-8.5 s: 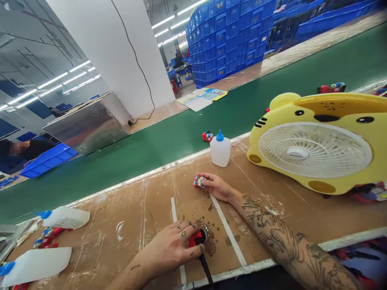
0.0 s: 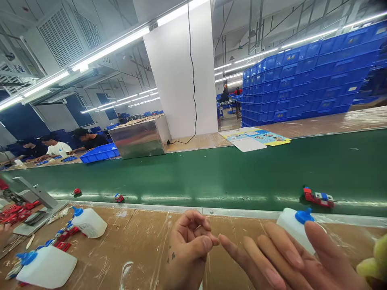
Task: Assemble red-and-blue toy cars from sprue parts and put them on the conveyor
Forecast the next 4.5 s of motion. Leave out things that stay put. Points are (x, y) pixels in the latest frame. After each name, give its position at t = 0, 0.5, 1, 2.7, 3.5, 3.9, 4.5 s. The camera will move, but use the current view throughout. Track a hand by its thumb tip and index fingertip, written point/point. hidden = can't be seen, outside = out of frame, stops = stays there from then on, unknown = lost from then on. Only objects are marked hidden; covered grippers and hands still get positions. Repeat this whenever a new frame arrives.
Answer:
left hand: (213, 239)/(202, 220) (205, 233)/(194, 218) (208, 240)/(196, 221) (207, 238)/(188, 223) (202, 241)/(189, 226) (211, 251)/(198, 235) (201, 242)/(186, 227)

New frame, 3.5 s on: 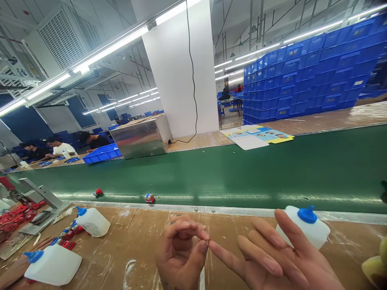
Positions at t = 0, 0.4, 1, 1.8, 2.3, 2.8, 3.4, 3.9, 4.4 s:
left hand: (203, 240)/(189, 225) (212, 249)/(199, 233) (202, 240)/(186, 226) (200, 245)/(182, 235) (199, 242)/(182, 234) (199, 244)/(182, 236) (197, 243)/(182, 236) (200, 241)/(183, 232) (210, 252)/(193, 245)
right hand: (277, 210)/(291, 249) (288, 213)/(301, 253) (269, 210)/(283, 247) (266, 212)/(282, 252) (265, 212)/(279, 250) (265, 212)/(278, 250) (259, 211)/(272, 247) (269, 212)/(278, 250) (273, 212)/(289, 239)

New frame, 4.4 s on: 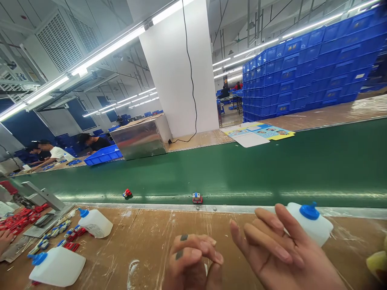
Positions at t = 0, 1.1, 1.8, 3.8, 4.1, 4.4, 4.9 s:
red toy car body with blue and white top: (197, 198) (197, 198) (197, 198) hidden hidden hidden outside
left hand: (210, 251)/(192, 244) (197, 240)/(180, 227) (196, 237)/(181, 223) unknown
right hand: (273, 209)/(289, 236) (267, 210)/(280, 244) (264, 209)/(276, 242) unknown

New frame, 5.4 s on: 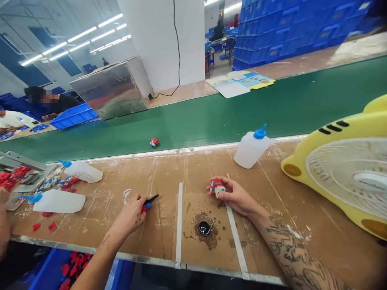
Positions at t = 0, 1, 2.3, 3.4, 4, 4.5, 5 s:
red toy car body with blue and white top: (216, 188) (210, 186) (198, 146) (224, 136) stops
red toy car body with blue and white top: (154, 143) (154, 143) (154, 143) (194, 140) hidden hidden (220, 180)
red and blue toy part with black barrel: (147, 205) (190, 243) (194, 139) (221, 132) stops
left hand: (143, 212)/(150, 205) (199, 238)/(214, 240) (208, 146)/(204, 138) unknown
right hand: (219, 197)/(212, 181) (227, 191)/(218, 177) (217, 181)/(222, 169) (181, 143)/(180, 134) unknown

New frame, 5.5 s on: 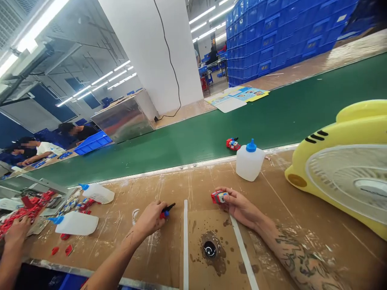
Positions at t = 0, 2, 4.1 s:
red toy car body with blue and white top: (220, 197) (217, 189) hidden
red and blue toy part with black barrel: (164, 213) (207, 181) hidden
left hand: (161, 219)/(168, 214) (224, 195)/(221, 183) outside
right hand: (223, 194)/(218, 189) (218, 196)/(214, 182) unknown

